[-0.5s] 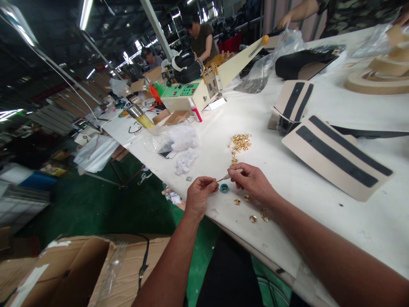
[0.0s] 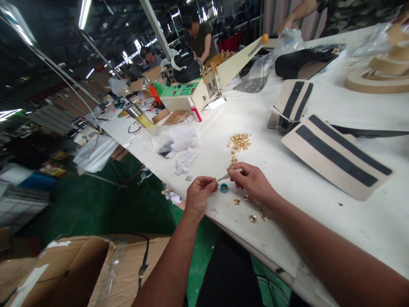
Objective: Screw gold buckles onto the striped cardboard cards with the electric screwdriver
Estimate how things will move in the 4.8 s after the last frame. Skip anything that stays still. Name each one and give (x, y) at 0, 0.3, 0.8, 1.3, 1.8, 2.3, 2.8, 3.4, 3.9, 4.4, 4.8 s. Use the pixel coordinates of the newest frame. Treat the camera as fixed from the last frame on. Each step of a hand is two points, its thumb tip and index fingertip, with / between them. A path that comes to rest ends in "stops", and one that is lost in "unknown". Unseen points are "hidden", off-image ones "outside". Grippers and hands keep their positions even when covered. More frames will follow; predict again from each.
small screwdriver: (227, 176) (227, 176) (232, 175) (254, 153) (249, 155) (239, 162) (240, 163) (240, 162) (241, 160) (257, 149) (262, 147)
gold buckle: hidden hidden hidden hidden (234, 165) (230, 166) (231, 166) (231, 165) (228, 166) (231, 177) (239, 167)
left hand: (218, 183)/(211, 181) (219, 183)/(213, 181) (223, 188)/(217, 179) (232, 178)/(234, 175) (231, 167)/(231, 167) (231, 168)/(230, 166) (231, 167)/(230, 167) (229, 166)/(230, 166) (227, 169)/(228, 167) (235, 178)/(237, 177) (238, 174)/(239, 169)
right hand: (228, 170)/(229, 174) (228, 170)/(229, 174) (233, 165)/(234, 174) (262, 142)/(255, 151) (247, 151)/(245, 152) (237, 163)/(237, 161) (236, 164)/(236, 162) (237, 163)/(236, 161) (240, 155)/(239, 157) (259, 143)/(256, 151) (264, 141)/(261, 149)

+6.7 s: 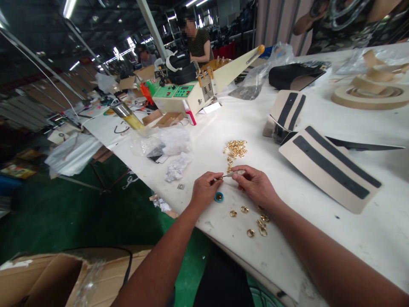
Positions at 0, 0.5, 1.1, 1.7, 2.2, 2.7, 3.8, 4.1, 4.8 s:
small screwdriver: (232, 174) (231, 175) (242, 174) (263, 159) (255, 163) (230, 187) (223, 186) (223, 185) (229, 185)
gold buckle: (221, 177) (220, 178) (228, 184) hidden hidden hidden hidden hidden hidden
gold buckle: hidden hidden hidden hidden (238, 174) (207, 179) (211, 191) (212, 192) (215, 193)
left hand: (221, 181)/(224, 175) (220, 181)/(221, 173) (227, 186)/(230, 183) (251, 202)/(250, 194) (236, 178)/(238, 177) (205, 175)/(206, 179) (212, 194)/(213, 190) (212, 194)/(214, 191) (216, 197)/(217, 193)
right hand: (232, 175)/(231, 172) (232, 175)/(231, 174) (242, 166)/(247, 179) (268, 146)/(267, 162) (258, 152)/(258, 166) (227, 185)/(227, 187) (227, 181)/(226, 181) (226, 182)/(225, 181) (230, 174)/(236, 189)

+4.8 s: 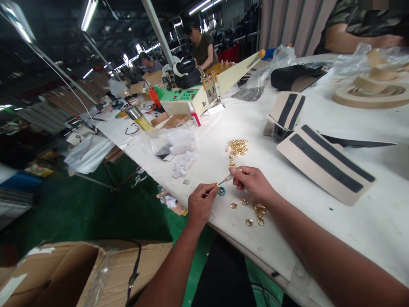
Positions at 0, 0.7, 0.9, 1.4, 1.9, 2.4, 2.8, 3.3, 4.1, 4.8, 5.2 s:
small screwdriver: (229, 177) (264, 150) (261, 149) (245, 162) (228, 174) (229, 173) (232, 174) (250, 163) (265, 150) (231, 184) (231, 183)
gold buckle: hidden hidden hidden (220, 171) (216, 180) (217, 179) (220, 180) (230, 182) hidden hidden hidden
left hand: (218, 188)/(219, 186) (244, 174)/(247, 174) (242, 170)/(245, 173) (225, 172)/(220, 168) (215, 180)/(212, 179) (216, 178)/(213, 178) (221, 181)/(216, 180) (234, 185)/(227, 179) (240, 164)/(239, 171) (212, 173)/(211, 173) (213, 178)/(211, 177)
right hand: (230, 168)/(235, 182) (267, 142)/(266, 155) (264, 142)/(263, 156) (246, 155)/(246, 164) (230, 169)/(229, 172) (230, 168)/(229, 172) (231, 165)/(238, 177) (252, 151)/(253, 164) (270, 140)/(268, 152) (229, 186)/(227, 186) (229, 184)/(228, 185)

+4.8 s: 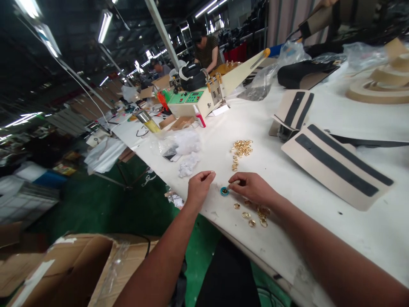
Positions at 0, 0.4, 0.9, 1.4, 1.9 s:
small screwdriver: (233, 184) (234, 184) (230, 174) stops
gold buckle: (213, 173) (213, 179) (215, 182) (218, 182) (218, 182)
left hand: (215, 173)/(214, 173) (216, 178)/(214, 177) (216, 184)/(214, 181) (219, 184)/(217, 182) (220, 184)/(218, 182)
right hand: (231, 187)/(230, 186) (232, 185)/(231, 185) (231, 174)/(231, 171) (228, 174)/(230, 173) (228, 174)/(230, 174)

